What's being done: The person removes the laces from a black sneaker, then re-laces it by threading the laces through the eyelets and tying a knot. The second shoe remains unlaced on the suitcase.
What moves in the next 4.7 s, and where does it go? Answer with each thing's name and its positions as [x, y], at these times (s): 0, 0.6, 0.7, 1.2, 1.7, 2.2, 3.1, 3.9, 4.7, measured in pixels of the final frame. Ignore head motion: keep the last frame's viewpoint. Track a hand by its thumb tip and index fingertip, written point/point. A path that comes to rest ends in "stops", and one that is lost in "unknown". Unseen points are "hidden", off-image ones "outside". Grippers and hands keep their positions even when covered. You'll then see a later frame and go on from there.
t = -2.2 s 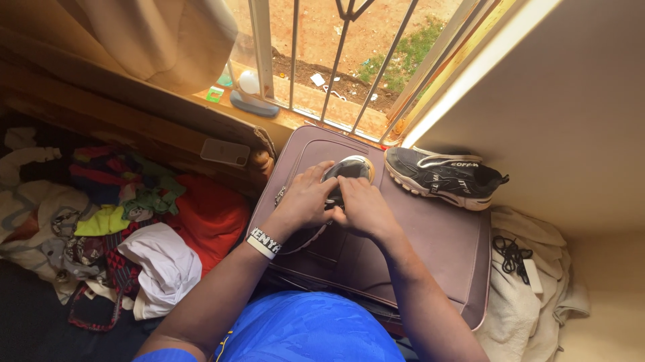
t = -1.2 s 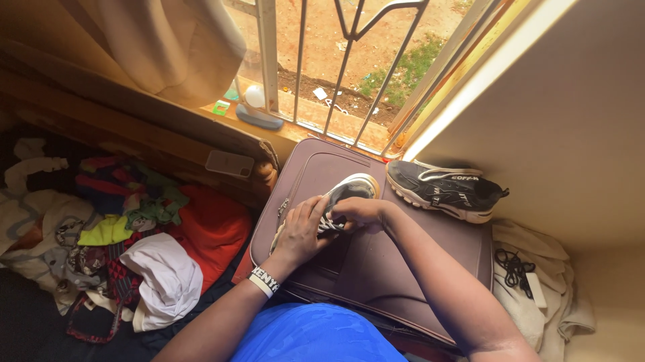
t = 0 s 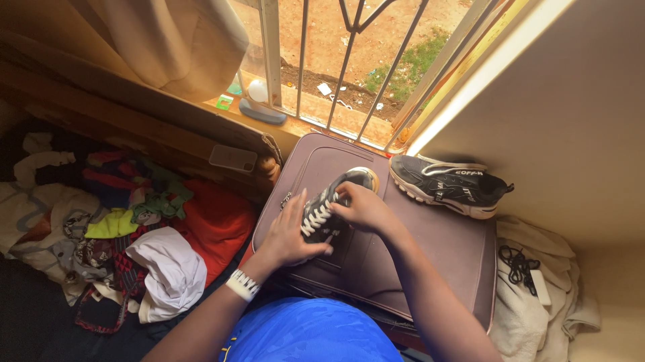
white shoelace: [317, 216] [312, 218] [313, 217] [317, 215] [318, 217] [317, 217] [344, 198] [364, 229] [323, 222]
left hand: [328, 252]/[304, 192] [324, 242]/[299, 202] [325, 240]/[299, 202] [325, 249]/[297, 200] [327, 248]/[298, 202] [329, 249]/[298, 200] [348, 204]/[345, 196] [341, 245]/[349, 238] [327, 205]/[325, 203]
right hand: [331, 209]/[338, 198] [323, 205]/[323, 209] [322, 208]/[321, 212] [341, 209]/[336, 199] [336, 221]/[332, 203] [345, 203]/[336, 190] [343, 212]/[338, 194] [441, 169]/[441, 155] [341, 205]/[343, 202]

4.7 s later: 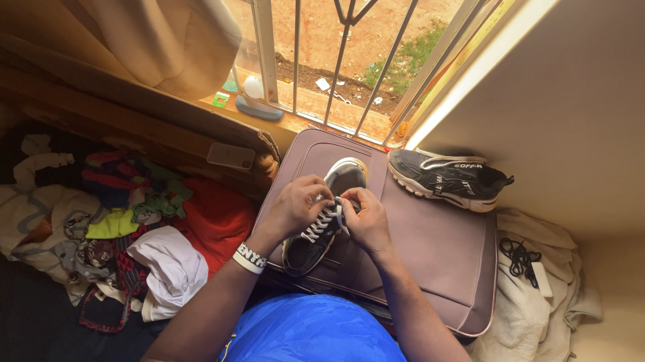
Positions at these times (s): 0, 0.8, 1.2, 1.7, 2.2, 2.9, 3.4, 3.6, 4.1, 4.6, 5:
white shoelace: [324, 218] [320, 217] [318, 219] [320, 217] [314, 217] [311, 208] [346, 198] [351, 193] [351, 183] [334, 191] [332, 201]
left hand: [329, 201]/[327, 199] [325, 198]/[327, 197] [326, 199]/[327, 196] [328, 201]/[328, 191] [314, 187]/[312, 187] [289, 157]/[294, 150] [326, 200]/[330, 197] [329, 201]/[334, 199] [332, 208]/[332, 194] [335, 216]/[328, 196] [333, 206]/[332, 187]
right hand: [343, 201]/[345, 198] [339, 201]/[342, 198] [335, 202]/[334, 196] [336, 196]/[341, 186] [329, 205]/[334, 193] [321, 207]/[327, 189] [371, 191]/[359, 159] [386, 171]/[367, 159] [408, 157]/[402, 153] [348, 192]/[352, 194] [342, 199]/[342, 194]

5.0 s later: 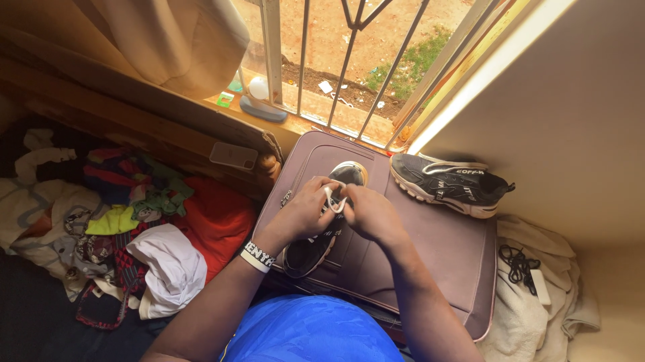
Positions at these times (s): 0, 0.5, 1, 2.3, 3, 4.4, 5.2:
black sneaker with white trim: [324, 219] [323, 220] [323, 219] [324, 217] [324, 217] [327, 218] [333, 209]
white shoelace: [335, 201] [343, 194] [338, 186] [322, 207] [320, 215] [319, 228] [324, 216]
left hand: [336, 206]/[335, 188] [336, 193]/[341, 181] [336, 203]/[332, 195] [338, 235]/[317, 180] [339, 234]/[318, 183] [333, 246]/[307, 197] [329, 259]/[302, 201]
right hand: [345, 199]/[345, 195] [346, 194]/[353, 190] [343, 199]/[344, 188] [314, 210]/[333, 193] [315, 206]/[330, 199] [311, 207]/[330, 205] [381, 177]/[384, 171]

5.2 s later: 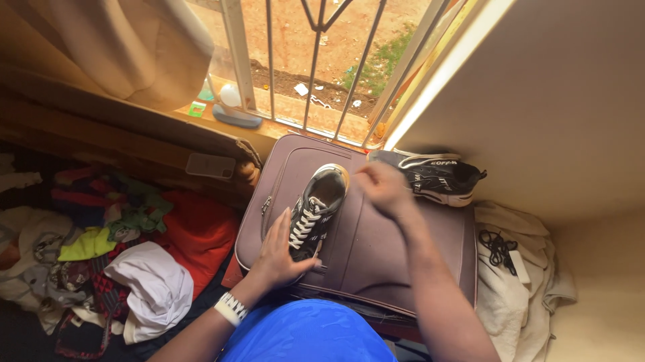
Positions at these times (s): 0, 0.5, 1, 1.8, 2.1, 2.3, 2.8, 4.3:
black sneaker with white trim: [314, 214] [315, 209] [328, 200] [338, 202] [341, 200] [340, 200] [343, 200] [416, 175]
black sneaker with white lettering: [428, 178] [425, 170] [390, 222] [376, 224] [378, 220] [383, 219] [381, 222] [381, 239]
white shoelace: [306, 221] [309, 203] [329, 186] [340, 192] [343, 190] [342, 187] [347, 188] [416, 161]
white shoelace: [426, 158] [428, 157] [387, 207] [374, 215] [377, 212] [385, 207] [381, 211] [383, 233]
left hand: [315, 264]/[284, 209] [305, 265]/[281, 215] [328, 252]/[295, 198] [341, 266]/[310, 207] [341, 265]/[311, 207] [340, 262]/[309, 205] [337, 262]/[310, 206] [353, 199]/[349, 173]
right hand: [361, 179]/[363, 173] [436, 180]/[445, 175] [427, 207]/[415, 200] [383, 257]/[396, 248] [354, 267]/[385, 250] [371, 262]/[396, 248] [362, 269]/[393, 254] [465, 178]/[465, 181]

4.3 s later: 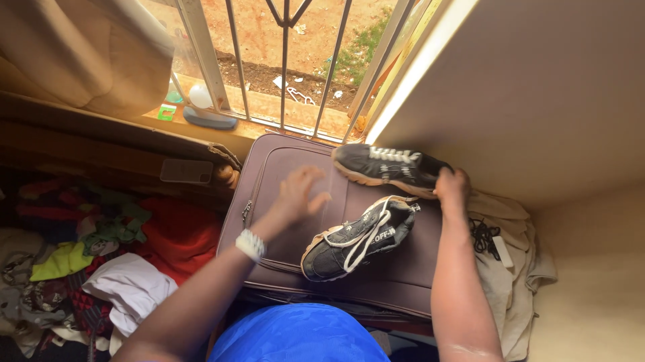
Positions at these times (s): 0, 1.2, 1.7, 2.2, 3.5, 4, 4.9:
black sneaker with white lettering: [360, 238] [307, 207] stops
white shoelace: [361, 231] [298, 201] [299, 197] [299, 210] [438, 229] [322, 264] [313, 259]
left hand: [330, 199]/[323, 173] [313, 246]/[281, 206] [287, 227]/[278, 222] [301, 271]/[298, 271] [283, 258]/[280, 250] [303, 229]/[310, 204] [292, 185]/[278, 175]
right hand: [442, 169]/[443, 172] [321, 162]/[324, 145] [320, 171]/[332, 155] [315, 230]/[301, 245] [602, 188]/[599, 192] [329, 228]/[318, 214] [306, 186]/[303, 183]

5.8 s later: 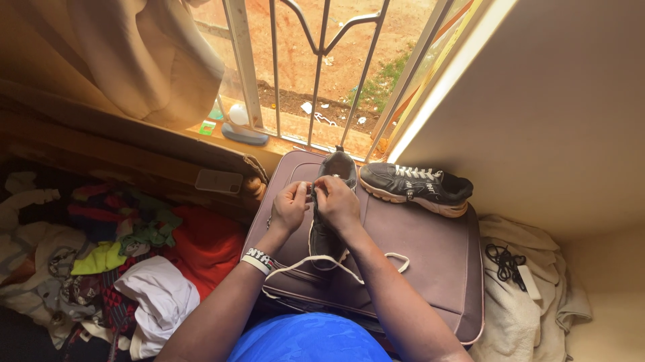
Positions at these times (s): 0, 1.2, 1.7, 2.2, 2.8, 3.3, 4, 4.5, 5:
white shoelace: [336, 261] [265, 199] [306, 243] [280, 183] [280, 216] [278, 223] [285, 226] [289, 224] [317, 236]
left hand: [306, 185]/[313, 185] [148, 199]/[148, 196] [313, 189]/[308, 184] [237, 175]/[239, 178] [273, 189]/[266, 187] [324, 200]/[314, 185] [273, 221]/[279, 216] [296, 250]/[304, 224] [271, 240]/[271, 242]
right hand: [316, 187]/[318, 182] [316, 195]/[311, 181] [319, 194]/[316, 181] [320, 194]/[317, 181] [313, 203]/[315, 174] [335, 211]/[360, 185] [329, 224]/[364, 200] [298, 253]/[290, 241] [353, 243]/[349, 242]

